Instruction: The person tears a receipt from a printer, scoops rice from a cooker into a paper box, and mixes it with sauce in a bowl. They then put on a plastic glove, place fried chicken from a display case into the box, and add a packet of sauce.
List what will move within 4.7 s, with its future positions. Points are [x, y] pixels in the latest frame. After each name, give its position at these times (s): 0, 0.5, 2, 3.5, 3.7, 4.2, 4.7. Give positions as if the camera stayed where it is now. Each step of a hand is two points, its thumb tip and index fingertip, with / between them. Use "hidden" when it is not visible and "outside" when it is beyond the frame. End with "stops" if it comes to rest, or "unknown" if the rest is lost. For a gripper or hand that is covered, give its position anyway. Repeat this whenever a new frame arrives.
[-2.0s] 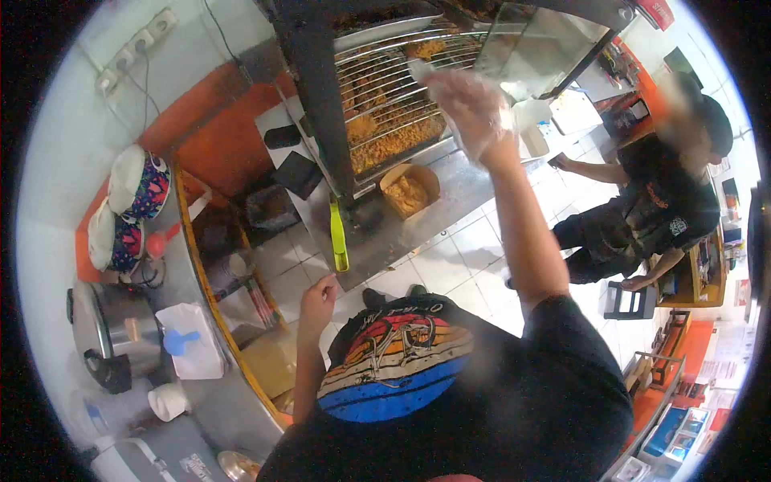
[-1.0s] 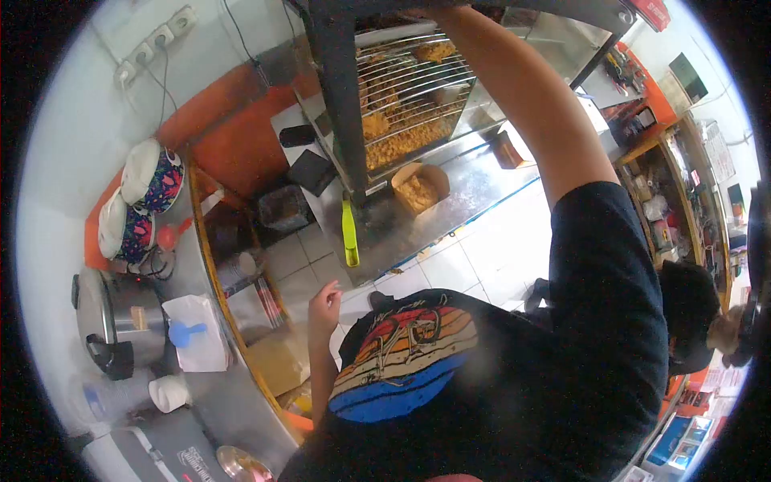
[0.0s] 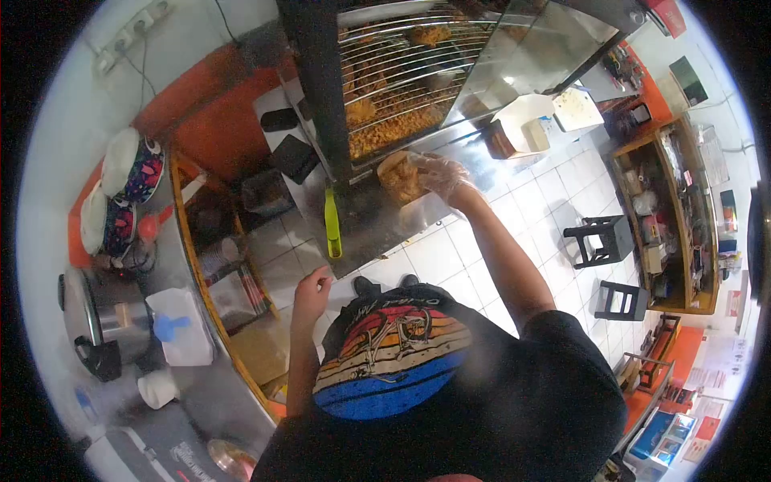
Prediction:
fried chicken drumstick: [428, 35] [428, 35] [534, 106] hidden hidden hidden hidden
sliding glass door: [524, 60] [524, 60] [524, 60] [424, 72] [391, 71] stops
clear plastic glove: [440, 176] [459, 241] [547, 148] [609, 109] [596, 129] [544, 163] [572, 176]
left hand: [329, 280]/[326, 268] [377, 262]/[379, 249] [420, 214]/[419, 204] [498, 81]/[478, 89] [572, 126]/[567, 107] [525, 187]/[519, 184] [441, 190]/[404, 210]
right hand: [423, 172]/[417, 156] [438, 240]/[430, 219] [562, 125]/[529, 105] [615, 103]/[591, 92] [601, 128]/[573, 121] [570, 157]/[555, 144] [576, 172]/[570, 171]

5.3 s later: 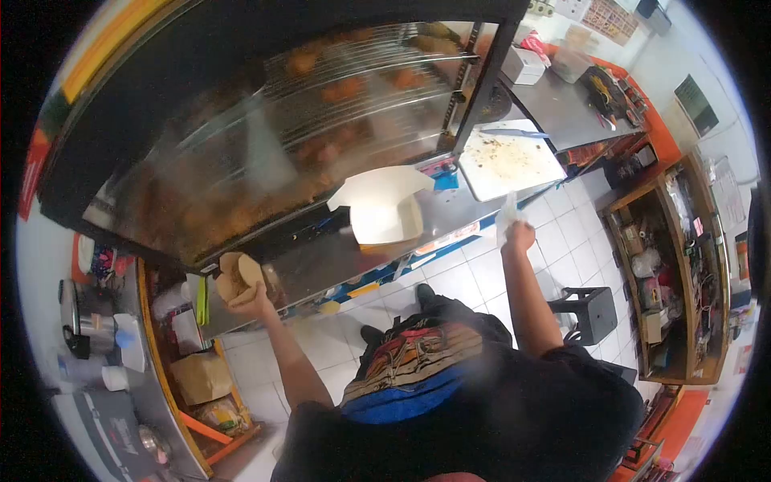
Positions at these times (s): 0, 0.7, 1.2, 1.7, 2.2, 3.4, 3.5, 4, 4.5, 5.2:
brown paper food box: [239, 278] [406, 266] [567, 237] [626, 211] [622, 176] [592, 112] stops
fried chicken piece: [299, 267] [422, 252] [541, 209] [599, 186] [630, 173] [600, 106] [601, 106] stops
clear plastic glove: [507, 219] [451, 108] [451, 108] [451, 108] hidden hidden hidden hidden hidden hidden
orange sauce packet: hidden hidden hidden hidden [649, 124] [614, 118] [614, 118] [614, 121] [613, 106] [599, 112]
left hand: [257, 280]/[226, 296] [447, 269]/[408, 263] [521, 225]/[475, 200] [470, 96]/[434, 97] [627, 181]/[617, 152] [599, 121]/[588, 104] [600, 121]/[588, 104] [604, 120]/[589, 107] [596, 95]/[581, 88] [572, 59]/[570, 56]
right hand: [515, 222]/[514, 220] [482, 183]/[476, 187] [585, 219]/[563, 227] [642, 200]/[627, 198] [636, 170]/[626, 167] [616, 122]/[617, 122] [613, 121]/[614, 121] [616, 121]/[615, 122] [621, 102]/[619, 102] [635, 112]/[633, 113]

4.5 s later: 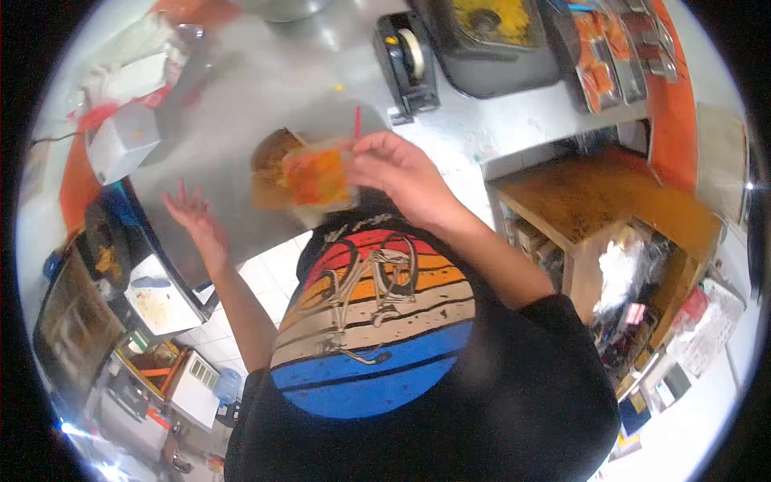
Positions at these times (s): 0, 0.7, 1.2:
orange sauce packet: [317, 177] [279, 186] [279, 186]
left hand: [201, 203]/[169, 191] outside outside
right hand: [371, 160]/[364, 155] [556, 131]/[552, 126] [527, 98]/[519, 98]

